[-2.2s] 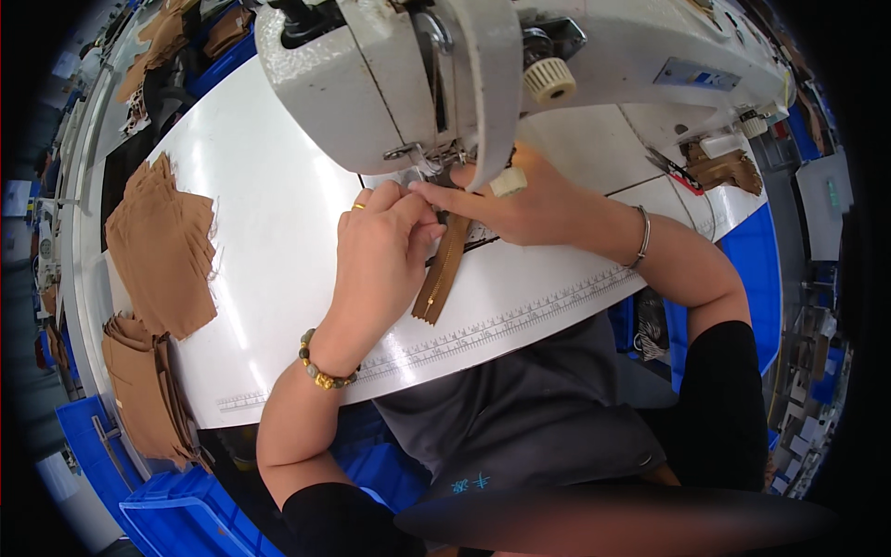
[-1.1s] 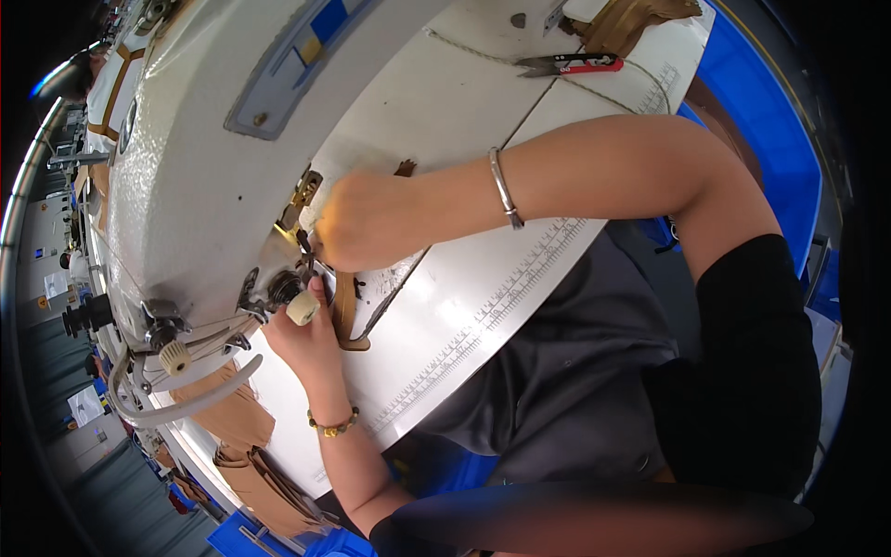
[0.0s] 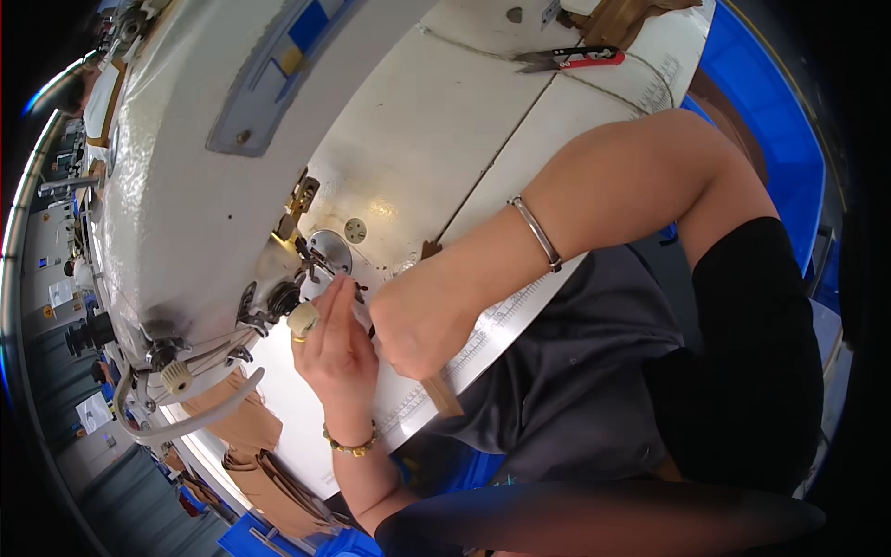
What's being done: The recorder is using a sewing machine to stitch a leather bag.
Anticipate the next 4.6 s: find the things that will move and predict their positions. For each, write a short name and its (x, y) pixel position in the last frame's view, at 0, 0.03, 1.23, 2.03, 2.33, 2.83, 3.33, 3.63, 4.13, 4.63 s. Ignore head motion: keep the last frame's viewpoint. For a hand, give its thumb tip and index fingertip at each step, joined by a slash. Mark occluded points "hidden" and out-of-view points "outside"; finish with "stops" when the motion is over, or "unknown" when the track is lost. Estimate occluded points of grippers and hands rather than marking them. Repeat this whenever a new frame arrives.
brown zipper with gold teeth: (426, 366) (431, 370) (468, 327) (468, 319) (467, 322) (470, 323) (449, 289) (440, 304) (428, 333) (397, 272)
brown rectangular fabric piece: (239, 415) (239, 415) (239, 415) (221, 410) (234, 409) (405, 363) (421, 335) (421, 338) (424, 346) (428, 333)
left hand: (332, 310)/(331, 286) (338, 312)/(338, 286) (311, 287)/(296, 255) (247, 392)/(246, 397) (219, 420)/(227, 418) (373, 372)/(385, 347) (349, 307)/(338, 299) (328, 276)/(319, 288) (340, 332)/(324, 324) (361, 318)/(336, 333)
right hand: (408, 336)/(409, 322) (415, 344)/(415, 329) (481, 293)/(433, 295) (472, 284)/(435, 286) (473, 286)/(432, 290) (448, 300)/(415, 305) (402, 297)/(377, 287) (408, 304)/(380, 295) (410, 309)/(404, 298) (372, 233)/(358, 221)

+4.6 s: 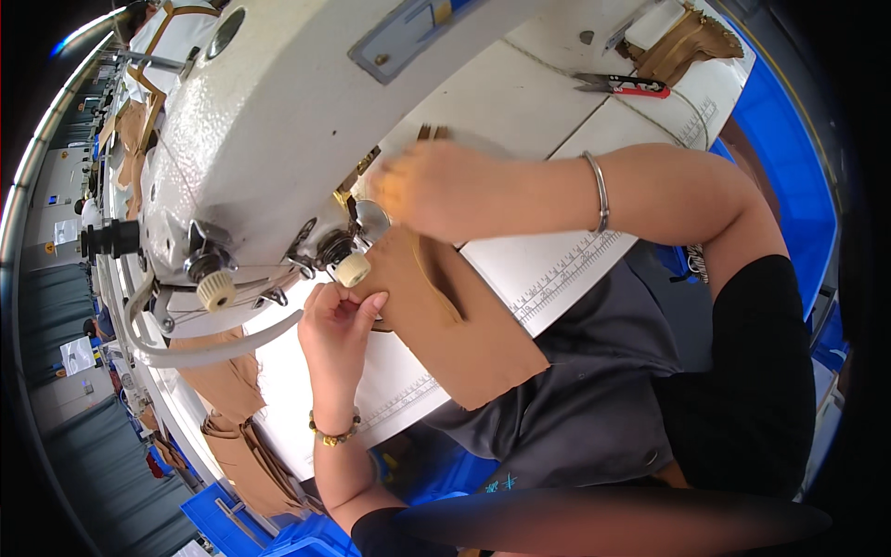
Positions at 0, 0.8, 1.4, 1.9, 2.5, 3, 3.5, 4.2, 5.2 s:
brown zipper with gold teeth: (427, 256) (459, 298) (441, 224) (461, 298) (453, 297) (448, 271) (471, 281) (507, 301) (461, 301)
brown rectangular fabric piece: (448, 320) (435, 331) (442, 336) (436, 337) (443, 337) (441, 314) (434, 301) (427, 290) (437, 297)
left hand: (382, 297)/(353, 308) (389, 308)/(385, 285) (419, 325)/(409, 312) (410, 308)/(390, 273) (418, 305)/(389, 260) (404, 280)/(373, 239) (469, 368)/(466, 328) (428, 286)/(381, 252) (435, 304)/(380, 256)
right hand: (410, 215)/(399, 200) (446, 273)/(423, 265) (425, 166)/(407, 156) (436, 268)/(414, 258) (430, 266)/(419, 260) (420, 241)/(411, 234) (445, 261)/(407, 268) (524, 347)/(486, 347) (447, 286)/(421, 287)

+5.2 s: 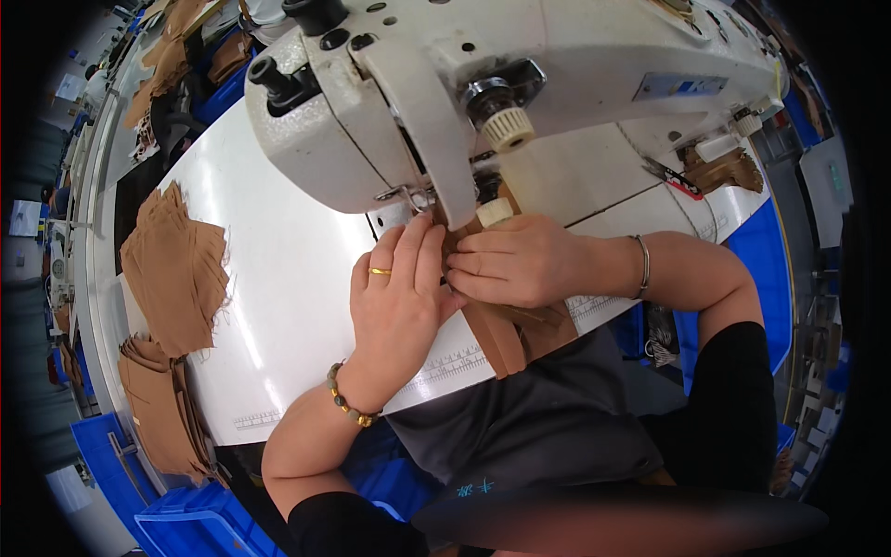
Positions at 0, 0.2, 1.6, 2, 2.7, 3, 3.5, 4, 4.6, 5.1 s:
brown zipper with gold teeth: (490, 299) (491, 299) (469, 290) (471, 292) (477, 296) (477, 292) (475, 288) (468, 287) (473, 273) (476, 285)
brown rectangular fabric piece: (508, 278) (509, 279) (504, 285) (508, 291) (510, 298) (508, 293) (506, 289) (502, 286) (503, 252) (505, 261)
left hand: (455, 297)/(431, 229) (454, 294)/(432, 233) (454, 286)/(428, 222) (463, 297)/(431, 227) (466, 308)/(438, 225) (467, 299)/(437, 222) (466, 293)/(427, 221) (467, 291)/(426, 223) (489, 360)/(488, 290) (489, 355)/(498, 337)
right hand: (481, 282)/(460, 273) (480, 283)/(461, 274) (478, 279)/(455, 236) (484, 286)/(460, 241) (490, 289)/(468, 239) (490, 280)/(467, 233) (483, 274)/(462, 229) (481, 273)/(459, 227) (523, 362)/(518, 329) (528, 361)/(526, 349)

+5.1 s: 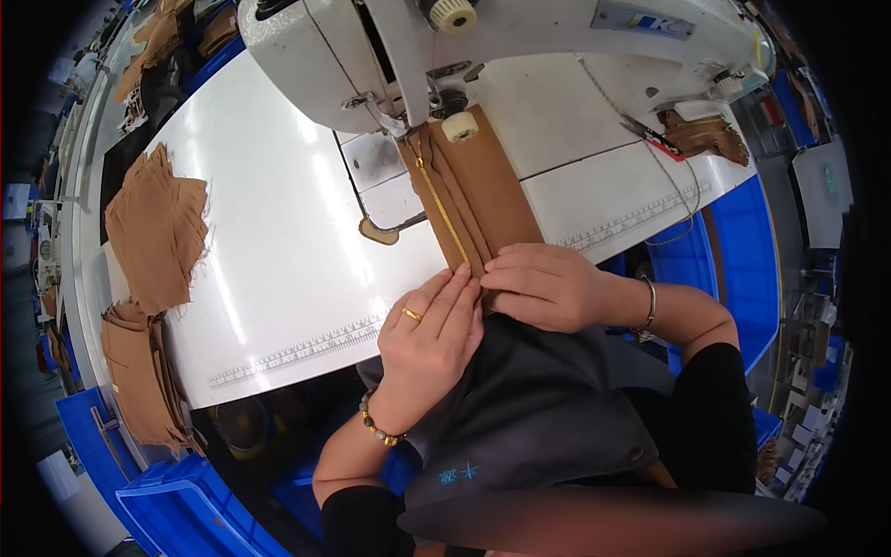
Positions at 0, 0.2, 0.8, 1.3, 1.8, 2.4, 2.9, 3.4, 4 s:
brown zipper with gold teeth: (451, 230) (450, 230) (447, 233) (456, 234) (458, 231) (450, 227) (448, 229) (442, 211) (468, 285)
brown rectangular fabric piece: (480, 206) (480, 206) (476, 210) (487, 222) (489, 219) (484, 217) (487, 222) (489, 214) (515, 220)
brown leather panel with zipper slot: (138, 377) (138, 377) (138, 377) (138, 377) (135, 379) (128, 378) (142, 391) (382, 299) (443, 281)
left hand: (465, 304)/(473, 283) (465, 304)/(473, 283) (465, 325)/(467, 297) (438, 327)/(424, 290) (155, 361)/(145, 357) (138, 365)/(133, 359) (151, 433)/(144, 415) (275, 198)/(251, 189) (394, 196)/(384, 171)
right hand: (505, 311)/(502, 297) (508, 315)/(499, 304) (494, 306)/(503, 293) (454, 233)/(424, 179) (458, 228)/(430, 174) (451, 235)/(429, 173) (445, 242)/(428, 178) (440, 241)/(421, 183) (444, 251)/(421, 181)

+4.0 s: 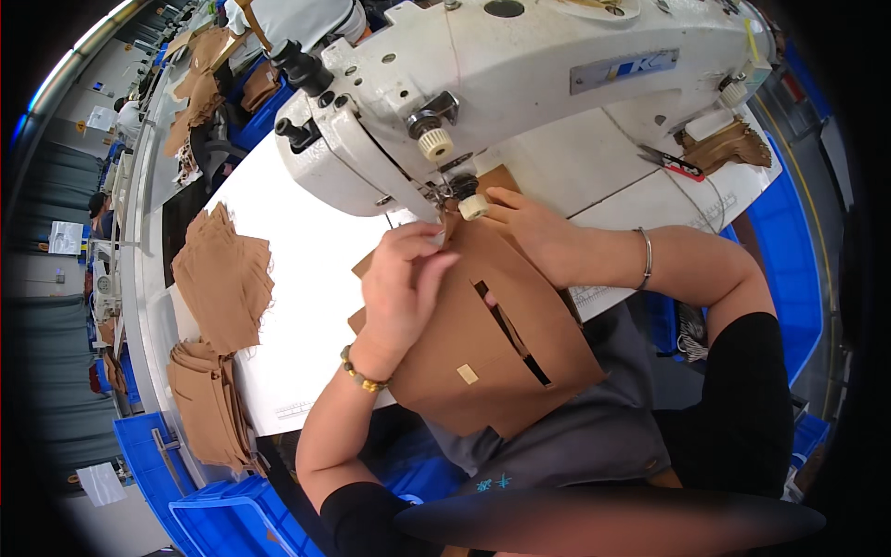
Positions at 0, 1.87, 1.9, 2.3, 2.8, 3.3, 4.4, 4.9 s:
brown zipper with gold teeth: (507, 327) hidden hidden hidden hidden hidden (485, 281) (491, 295)
brown rectangular fabric piece: (546, 265) (560, 296) (560, 296) (572, 303) (569, 302) (570, 302) (551, 267) (571, 302)
brown leather panel with zipper slot: (480, 327) (463, 308) (461, 305) (453, 295) (453, 298) (451, 296) (445, 294) (454, 299)
left hand: (435, 254)/(424, 235) (442, 249)/(434, 214) (440, 244)/(431, 210) (417, 200)/(409, 195) (444, 256)/(433, 217) (442, 253)/(446, 217) (456, 257)/(447, 222) (457, 258)/(444, 224)
right hand: (483, 298)/(460, 236) (499, 268)/(473, 242) (500, 269)/(474, 242) (502, 268)/(487, 250) (500, 271)/(476, 244) (502, 271)/(473, 247) (578, 213)/(590, 205) (487, 282)/(476, 246)

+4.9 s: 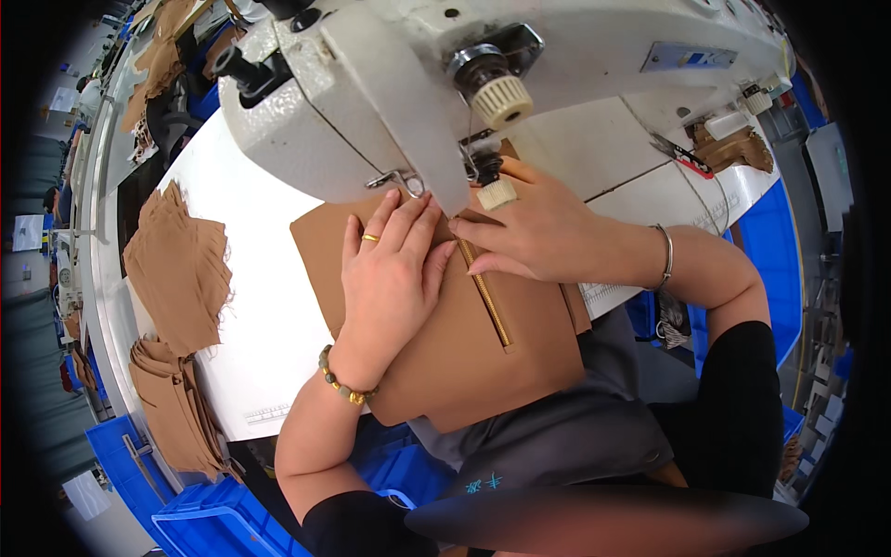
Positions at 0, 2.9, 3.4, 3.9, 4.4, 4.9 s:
brown zipper with gold teeth: (483, 287) (476, 269) stops
brown rectangular fabric piece: (572, 297) (549, 233) stops
left hand: (445, 244)/(430, 204) (450, 240)/(433, 206) (461, 251)/(432, 204) stops

